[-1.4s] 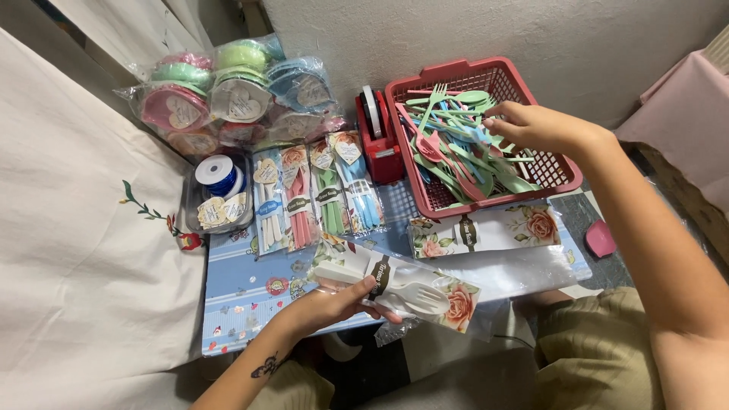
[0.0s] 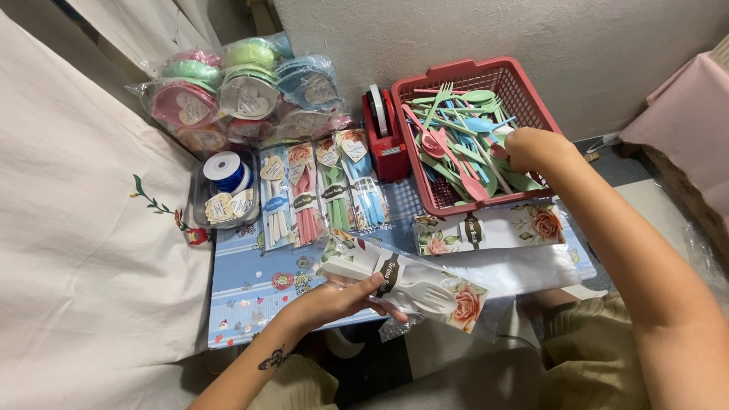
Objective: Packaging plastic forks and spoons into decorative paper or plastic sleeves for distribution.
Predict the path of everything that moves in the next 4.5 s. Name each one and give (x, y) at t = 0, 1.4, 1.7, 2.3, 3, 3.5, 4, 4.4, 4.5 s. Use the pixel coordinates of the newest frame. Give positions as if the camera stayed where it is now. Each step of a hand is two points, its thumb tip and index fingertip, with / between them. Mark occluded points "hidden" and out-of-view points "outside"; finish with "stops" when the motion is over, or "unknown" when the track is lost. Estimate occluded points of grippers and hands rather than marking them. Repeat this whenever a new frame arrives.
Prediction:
floral cutlery packet in clear sleeve: (404, 284) (406, 283) (406, 284) (408, 281) (412, 290) (412, 293) stops
pair of white chopsticks: hidden hidden hidden (531, 156) hidden hidden (525, 116) (567, 128) (567, 129)
left hand: (378, 274)/(397, 294) (381, 275)/(398, 301) (383, 281)/(407, 309) (388, 280)/(409, 307) (389, 283)/(405, 311) (394, 289)/(406, 320) (396, 293)/(407, 330) stops
right hand: (526, 161)/(521, 159) (510, 172)/(530, 143) (515, 158)/(535, 140) (548, 152)/(542, 146) (529, 162)/(523, 152) (525, 162)/(521, 151) (560, 131)/(545, 143) (588, 127)/(573, 120) (586, 125)/(571, 116)

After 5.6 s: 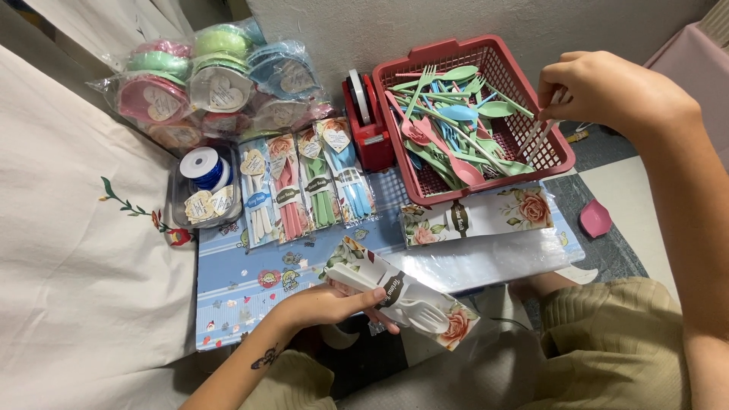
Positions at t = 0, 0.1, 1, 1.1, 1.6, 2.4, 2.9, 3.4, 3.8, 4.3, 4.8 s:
floral cutlery packet in clear sleeve: (400, 294) (400, 294) (398, 293) (399, 293) (398, 293) (374, 252) (302, 226) (322, 233) (361, 236) (395, 240) (400, 237)
pair of white chopsticks: (539, 132) (539, 131) (516, 109) (517, 113) (516, 108) (520, 122) (523, 169) (495, 196) (470, 201) (445, 218) (450, 222)
left hand: (384, 292)/(397, 325) (383, 292)/(395, 327) (384, 291)/(395, 325) (384, 292)/(396, 324) (384, 293)/(400, 315) (347, 259)/(370, 266) (264, 243)/(291, 251) (279, 245)/(321, 259) (327, 250)/(371, 261) (364, 246)/(398, 252) (337, 240)/(395, 266)
right hand: (546, 115)/(555, 110) (546, 112)/(554, 108) (550, 76)/(535, 77) (547, 80)/(532, 81) (540, 75)/(529, 72) (548, 93)/(540, 93) (605, 170)/(596, 156) (582, 198)/(571, 183) (552, 203)/(546, 193) (527, 214)/(515, 203) (524, 220)/(500, 203)

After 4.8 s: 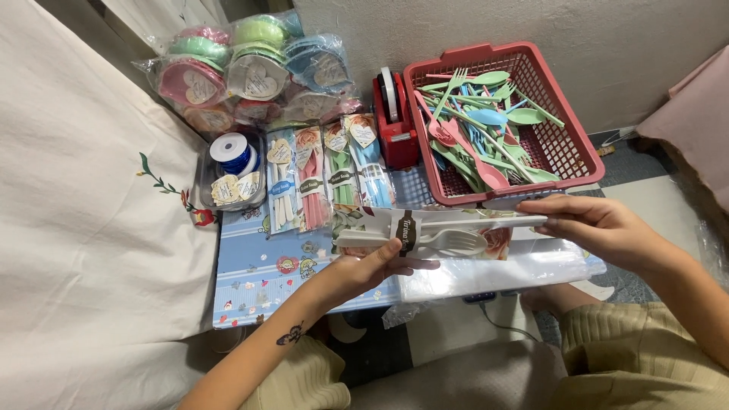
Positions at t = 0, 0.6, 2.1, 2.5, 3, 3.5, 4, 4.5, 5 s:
floral cutlery packet in clear sleeve: (421, 235) (431, 238) (440, 247) (431, 242) (426, 239) (451, 310) (427, 322) (414, 290) (383, 262)
pair of white chopsticks: (473, 223) (450, 231) (428, 236) (413, 228) (416, 228) (446, 305) hidden hidden hidden
left hand: (359, 232)/(414, 262) (404, 244)/(438, 250) (386, 235)/(437, 264) (392, 242)/(425, 253) (404, 244)/(439, 273) (387, 269)/(411, 257) (445, 323)/(463, 298) (414, 262)/(419, 246) (466, 310)/(508, 289)
right hand: (549, 226)/(525, 208) (528, 231)/(509, 211) (518, 246)/(515, 237) (541, 253)/(508, 223) (523, 240)/(505, 222) (541, 274)/(523, 276) (492, 246)/(475, 239) (442, 248)/(445, 243) (405, 247)/(389, 234)

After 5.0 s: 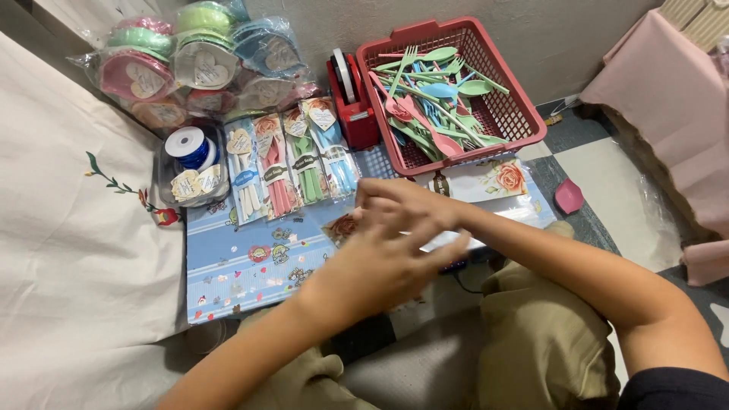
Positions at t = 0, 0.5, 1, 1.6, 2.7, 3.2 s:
floral cutlery packet in clear sleeve: (345, 231) (341, 277) (383, 263) (353, 263) (328, 194) (327, 195)
left hand: (424, 263)/(457, 236) (537, 265)/(565, 293) (352, 222)/(317, 160) (314, 228)/(331, 233) (322, 231)/(328, 236) (327, 236)/(318, 241)
right hand: (363, 213)/(349, 205) (332, 247)/(344, 246) (368, 213)/(374, 224) (370, 217)/(374, 224) (361, 221)/(370, 219) (366, 230)/(369, 230)

